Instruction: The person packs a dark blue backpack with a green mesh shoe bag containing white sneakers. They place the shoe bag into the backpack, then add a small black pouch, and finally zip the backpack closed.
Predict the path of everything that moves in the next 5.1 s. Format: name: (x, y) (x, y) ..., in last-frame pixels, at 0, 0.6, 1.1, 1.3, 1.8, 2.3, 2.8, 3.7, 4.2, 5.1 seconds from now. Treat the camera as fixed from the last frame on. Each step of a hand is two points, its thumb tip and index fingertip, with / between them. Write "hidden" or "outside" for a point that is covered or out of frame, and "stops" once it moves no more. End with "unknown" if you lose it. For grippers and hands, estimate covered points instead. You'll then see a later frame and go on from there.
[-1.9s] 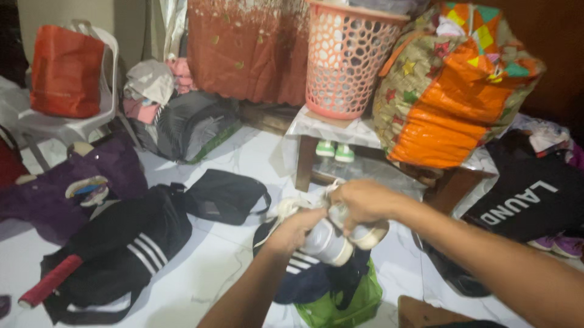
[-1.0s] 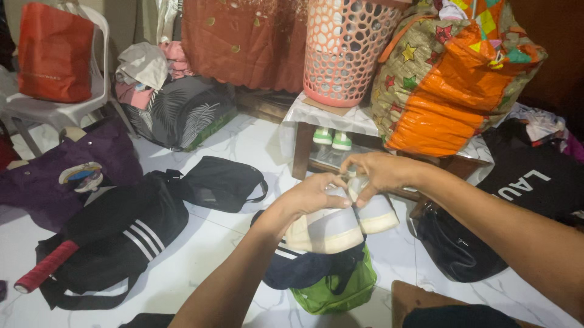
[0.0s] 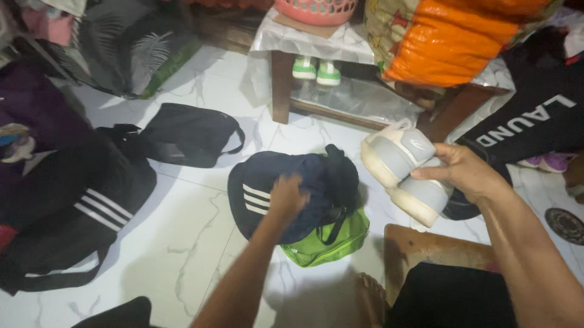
pair of white sneakers: (407, 173) (409, 168) (394, 171) (396, 176) (400, 174) (427, 150) (533, 117) (544, 158) (516, 224) (342, 318)
dark blue backpack with white stripes: (292, 193) (290, 198) (230, 188) (216, 217) (194, 218) stops
green mesh shoe bag: (330, 239) (330, 239) (330, 239) (330, 239) (307, 209) (322, 168) (408, 211) (302, 317) (298, 299) outside
left hand: (309, 191)/(299, 179) (274, 220)/(272, 209) (172, 180)/(173, 181) (164, 195)/(159, 194) (311, 265)/(316, 247) (313, 153)/(318, 144) (242, 76)/(263, 95) (309, 244)/(306, 241) (289, 139)/(291, 155) (227, 272)/(246, 266)
right hand: (416, 175)/(412, 157) (423, 166)/(418, 150) (401, 171)/(396, 159) (401, 174)/(397, 164) (408, 174)/(403, 164) (438, 147)/(435, 134) (567, 110)/(554, 86) outside/(559, 189) outside/(565, 230) outside

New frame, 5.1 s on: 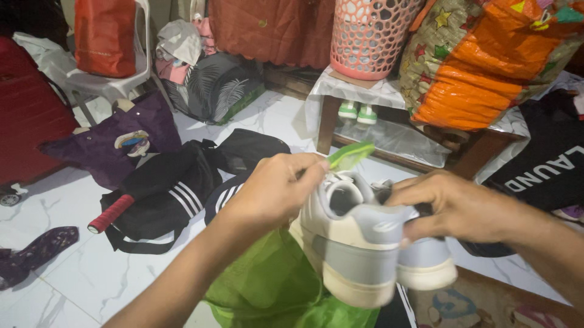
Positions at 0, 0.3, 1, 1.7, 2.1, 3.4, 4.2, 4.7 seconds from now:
pair of white sneakers: (370, 232) (352, 225) (316, 255) (315, 252) (322, 251) (331, 269) (353, 260) (360, 273)
green mesh shoe bag: (283, 273) (306, 258) (296, 256) (304, 245) (316, 248) (330, 287) (355, 271) (358, 282)
left hand: (323, 167)/(324, 180) (341, 172)/(338, 183) (365, 209)/(363, 216) (260, 206)/(261, 217) (278, 197)/(284, 199) (311, 204)/(316, 210) (331, 210)/(343, 192) (358, 215)/(346, 190)
right hand: (400, 246)/(385, 229) (360, 229)/(350, 206) (323, 293)/(316, 286) (360, 268)/(349, 259) (385, 207)/(375, 208) (414, 220)/(420, 207) (469, 232)/(461, 221) (429, 297)/(422, 277)

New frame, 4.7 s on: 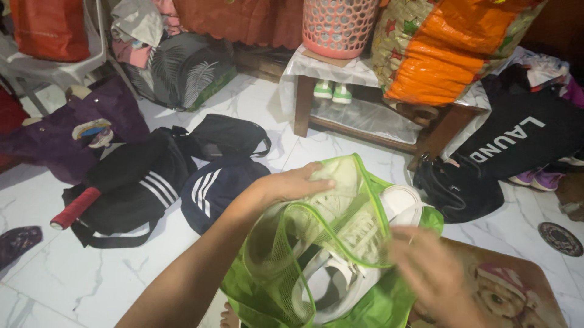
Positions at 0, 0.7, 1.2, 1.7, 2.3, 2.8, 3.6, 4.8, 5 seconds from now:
pair of white sneakers: (336, 244) (328, 247) (329, 254) (332, 254) (314, 243) stops
green mesh shoe bag: (328, 248) (323, 246) (321, 246) (319, 247) (311, 245) (312, 242) (311, 244) (308, 249) (314, 246)
left hand: (332, 190)/(320, 167) (322, 221)/(324, 208) (318, 165)/(321, 170) (319, 162)/(321, 169) (298, 203)/(290, 182) (309, 309)/(301, 297) (308, 306)/(296, 296) (355, 269)/(345, 236) (345, 267)/(342, 246)
right hand: (399, 259)/(392, 242) (343, 326)/(336, 317) (322, 326)/(312, 321) (314, 324)/(307, 312) (321, 323)/(320, 318) (316, 308)/(323, 301) (334, 298)/(341, 290) (346, 316)/(349, 307) (356, 316)/(359, 310)

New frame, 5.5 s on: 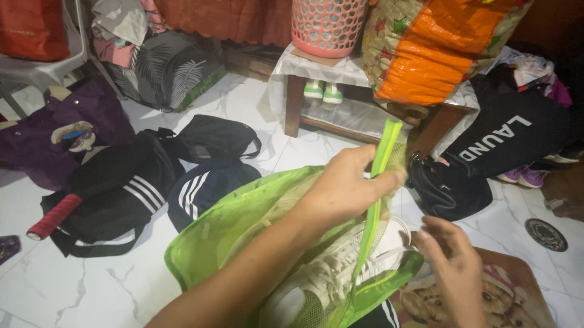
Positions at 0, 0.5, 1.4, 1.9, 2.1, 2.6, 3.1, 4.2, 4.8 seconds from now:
pair of white sneakers: (319, 260) (319, 260) (319, 260) (319, 260) (319, 260) (319, 260) (319, 260) (306, 252) (304, 247)
green mesh shoe bag: (292, 248) (294, 245) (295, 252) (293, 249) (296, 247) (290, 246) (292, 245) (309, 252) (304, 240)
left hand: (399, 177)/(397, 177) (431, 183)/(420, 187) (391, 194)/(384, 187) (365, 321)/(337, 297) (352, 292)/(346, 289) (334, 320)/(326, 312) (410, 287)/(390, 279) (330, 175)/(325, 176) (316, 161)/(320, 157)
right hand: (418, 243)/(420, 227) (377, 239)/(380, 223) outside/(358, 306) (362, 307)/(359, 294) (368, 300)/(366, 287) (401, 236)/(400, 224) (428, 260)/(420, 243) (337, 179)/(329, 177) (346, 166)/(334, 157)

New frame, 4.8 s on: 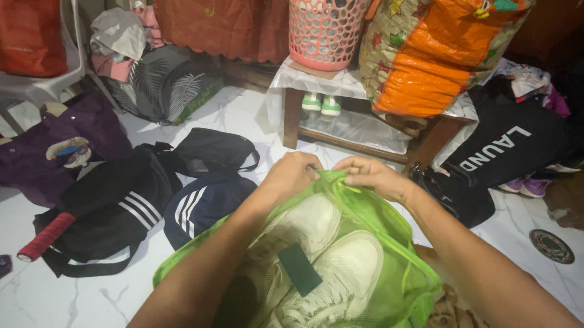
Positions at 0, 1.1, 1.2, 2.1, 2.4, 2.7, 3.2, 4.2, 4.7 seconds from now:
pair of white sneakers: (306, 270) (310, 271) (304, 271) (286, 266) (283, 272) (283, 275) (280, 276) (336, 200) (343, 223)
green mesh shoe bag: (306, 260) (310, 250) (311, 246) (298, 239) (286, 253) (285, 262) (282, 265) (333, 195) (338, 223)
left hand: (317, 177)/(321, 172) (326, 157)/(327, 153) (309, 150)/(311, 147) (260, 139)/(262, 135) (255, 180)/(258, 191) (227, 251)/(225, 254) (222, 250)/(240, 253) (261, 178)/(305, 180) (286, 201)/(321, 201)
right hand: (347, 181)/(335, 172) (361, 161)/(358, 155) (367, 166)/(366, 161) (417, 199)/(410, 193) (406, 261)/(405, 250) (367, 319)/(368, 289) (350, 317)/(358, 272) (366, 211)/(353, 202) (387, 198)/(377, 195)

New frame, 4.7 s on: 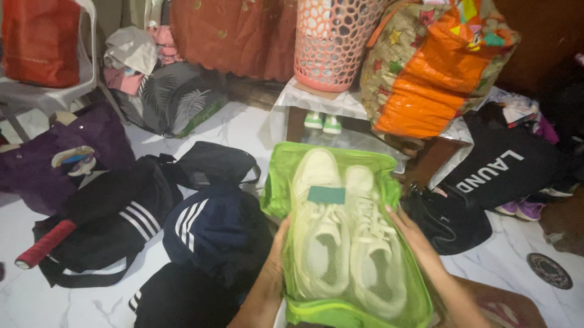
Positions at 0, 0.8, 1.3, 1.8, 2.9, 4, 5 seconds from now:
pair of white sneakers: (347, 232) (362, 244) (355, 230) (351, 202) (361, 197) (301, 253) (298, 218)
dark blue backpack with white stripes: (217, 235) (217, 235) (217, 235) (217, 235) (228, 230) (235, 209) (214, 237)
green mesh shoe bag: (342, 232) (357, 239) (349, 232) (348, 211) (362, 215) (295, 263) (305, 235)
left hand: (293, 210)/(326, 210) (316, 234)/(342, 232) (317, 232)/(345, 231) (318, 204)/(345, 205) (231, 231)/(234, 222) (251, 191)/(251, 193) (227, 211)/(234, 211)
right hand: (389, 209)/(379, 207) (390, 298)/(415, 273) (369, 261)/(404, 258) (381, 230)/(399, 216) (389, 203)/(389, 190) (340, 238)/(328, 226) (334, 214)/(330, 214)

